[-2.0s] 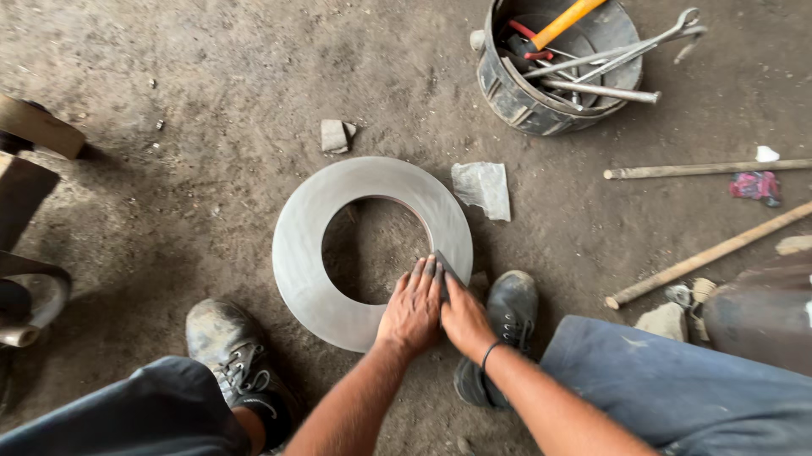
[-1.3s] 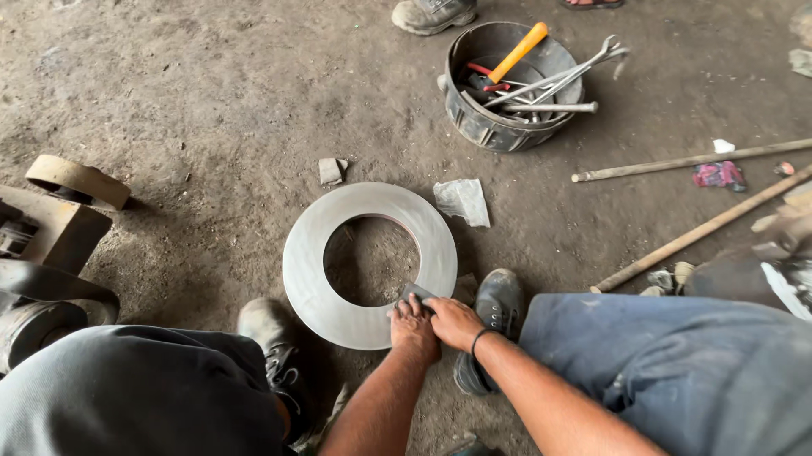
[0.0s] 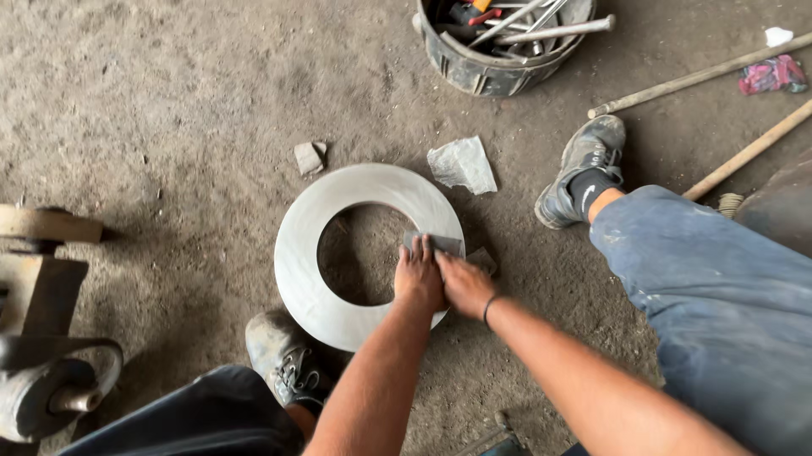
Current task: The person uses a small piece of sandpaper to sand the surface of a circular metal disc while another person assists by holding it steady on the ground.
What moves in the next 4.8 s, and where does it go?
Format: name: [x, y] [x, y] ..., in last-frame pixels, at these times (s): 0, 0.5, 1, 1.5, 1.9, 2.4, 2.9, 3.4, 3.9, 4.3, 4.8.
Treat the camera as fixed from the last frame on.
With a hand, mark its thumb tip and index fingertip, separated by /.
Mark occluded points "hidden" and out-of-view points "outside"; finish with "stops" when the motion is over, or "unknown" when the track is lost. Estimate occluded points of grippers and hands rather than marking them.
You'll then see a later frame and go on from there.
dark gray sandpaper piece: [434, 246] [423, 274] [425, 297] [426, 303] [426, 305] [419, 325] [415, 323] [415, 322] [453, 308] [459, 257] [451, 288]
left hand: [443, 297]/[437, 250] [442, 331]/[429, 277] [446, 356]/[430, 296] [461, 374]/[433, 311] [465, 372]/[434, 312] [467, 393]/[430, 330] [461, 386]/[422, 328] [457, 379]/[422, 325] [476, 382]/[455, 312] [467, 316]/[462, 264] [456, 359]/[454, 297]
right hand: [454, 278]/[440, 254] [442, 313]/[431, 277] [441, 337]/[430, 298] [446, 352]/[433, 317] [448, 342]/[432, 315] [444, 353]/[428, 321] [442, 358]/[424, 328] [443, 354]/[424, 325] [467, 354]/[458, 314] [473, 289]/[464, 262] [452, 349]/[455, 300]

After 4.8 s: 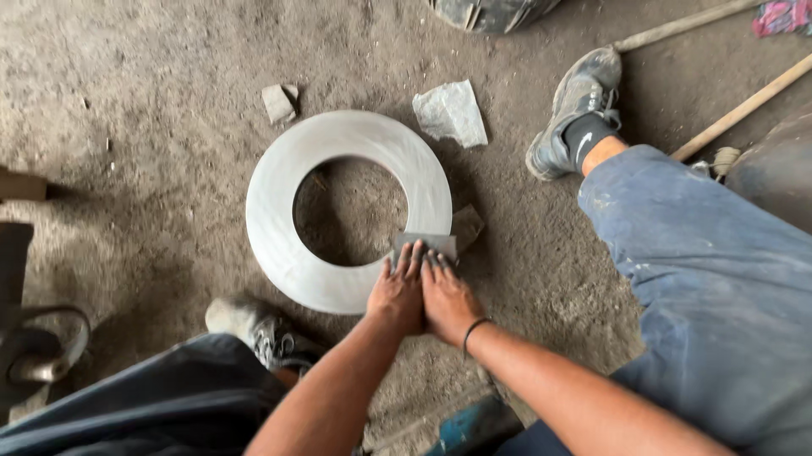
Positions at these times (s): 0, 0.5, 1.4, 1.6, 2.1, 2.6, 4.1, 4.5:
dark gray sandpaper piece: [425, 247] [422, 267] [424, 243] [419, 248] [419, 249] [438, 224] [437, 258] [444, 226]
left hand: [430, 319]/[429, 257] [422, 350]/[421, 274] [416, 262]/[425, 246] [409, 252]/[399, 242] [415, 251]/[398, 240] [413, 245]/[392, 246] [408, 263]/[389, 242] [406, 262]/[389, 244]
right hand: [427, 309]/[430, 259] [428, 318]/[427, 270] [440, 259]/[431, 241] [426, 260]/[434, 245] [414, 264]/[432, 261] [438, 225]/[454, 226] [439, 259]/[452, 260] [444, 230]/[453, 228]

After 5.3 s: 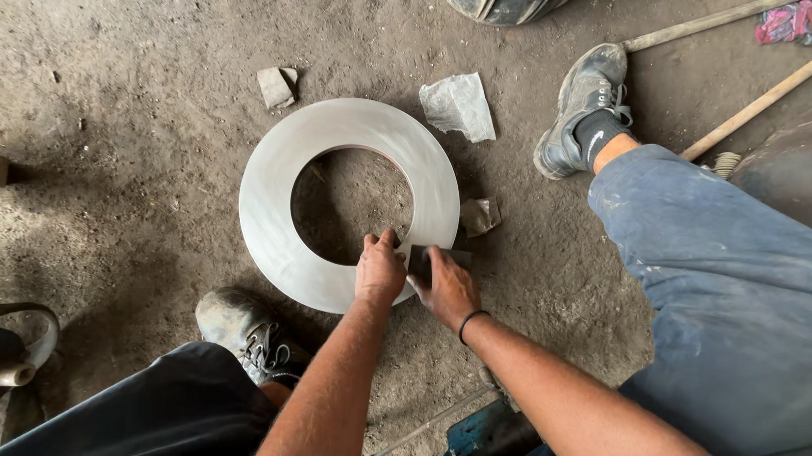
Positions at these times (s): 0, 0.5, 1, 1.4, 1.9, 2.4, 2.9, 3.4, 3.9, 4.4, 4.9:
dark gray sandpaper piece: [429, 260] [450, 211] [459, 208] [463, 214] [465, 215] [461, 231] [456, 255] [471, 213] [472, 217] [477, 217] [469, 234]
left hand: [400, 258]/[395, 240] [394, 260]/[382, 254] stops
right hand: [409, 275]/[429, 255] [438, 226]/[454, 211] [448, 226]/[463, 217] [451, 231]/[464, 226] [450, 231]/[463, 235] [442, 244]/[456, 256] [436, 264]/[453, 278] [452, 226]/[465, 242] [452, 226]/[469, 243] [457, 224]/[475, 244] [439, 254]/[459, 266]

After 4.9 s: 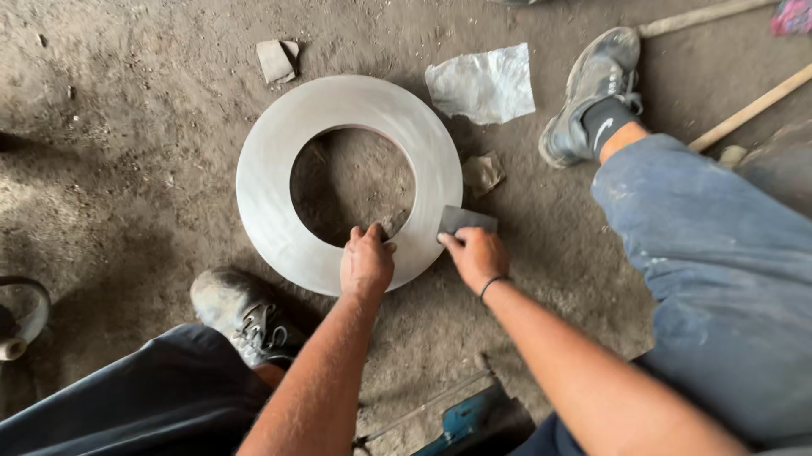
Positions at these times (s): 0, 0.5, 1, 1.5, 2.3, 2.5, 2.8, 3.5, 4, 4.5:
dark gray sandpaper piece: [467, 222] [459, 241] [455, 243] [464, 230] [458, 245] [477, 203] [469, 220] [433, 225] [441, 237] [451, 189]
left hand: [391, 248]/[382, 240] [391, 249]/[383, 239] [391, 250]/[381, 239] [390, 249]/[383, 240] [391, 249]/[383, 240] [393, 249]/[384, 240] [393, 249]/[384, 240] [369, 232]/[358, 238] [382, 202]/[377, 221] [387, 206]/[378, 226]
right hand: [437, 241]/[455, 253] [430, 256]/[447, 269] [432, 252]/[448, 263] [432, 251]/[450, 264] [432, 255]/[449, 266] [450, 223]/[467, 238] [437, 241]/[452, 256] [414, 251]/[412, 241] [404, 264]/[410, 247] [420, 187]/[431, 188]

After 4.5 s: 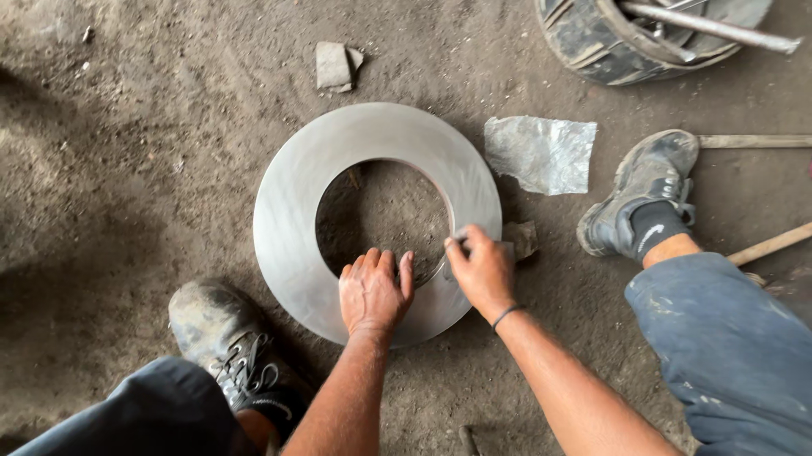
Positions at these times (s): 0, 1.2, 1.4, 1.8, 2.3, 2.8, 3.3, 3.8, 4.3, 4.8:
dark gray sandpaper piece: [480, 247] [465, 304] [480, 245] [461, 265] [487, 200] [494, 195] [492, 248] [477, 283] [494, 222] [502, 204]
right hand: [447, 237]/[457, 240] [440, 290]/[448, 286] [458, 241]/[468, 239] [443, 267]/[457, 265] [469, 204]/[480, 203] [474, 198]/[485, 199] [473, 244]/[486, 247] [461, 278]/[473, 277] [474, 222]/[484, 224] [487, 201]/[498, 203]

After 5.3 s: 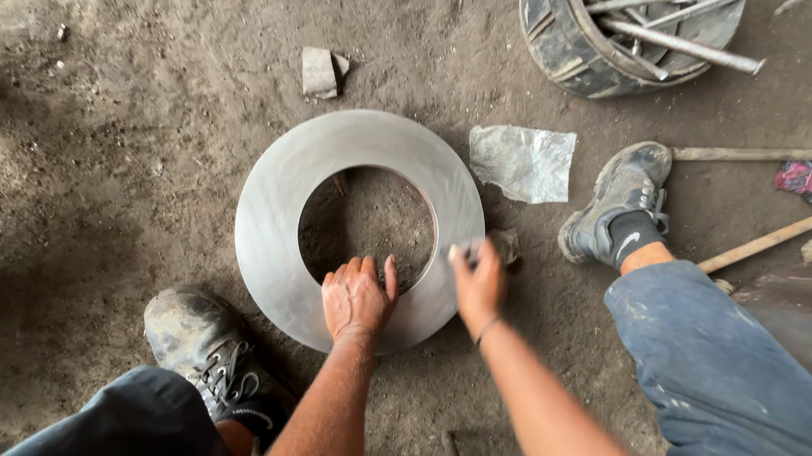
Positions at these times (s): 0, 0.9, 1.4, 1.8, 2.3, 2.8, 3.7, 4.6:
dark gray sandpaper piece: [472, 252] [469, 224] [466, 208] [423, 307] [428, 301] [468, 216] [445, 306] [464, 201]
right hand: [451, 248]/[461, 251] [453, 224]/[463, 223] [454, 212]/[463, 211] [413, 312]/[421, 308] [417, 298]/[427, 301] [459, 214]/[469, 217] [416, 304]/[429, 303] [458, 201]/[465, 206]

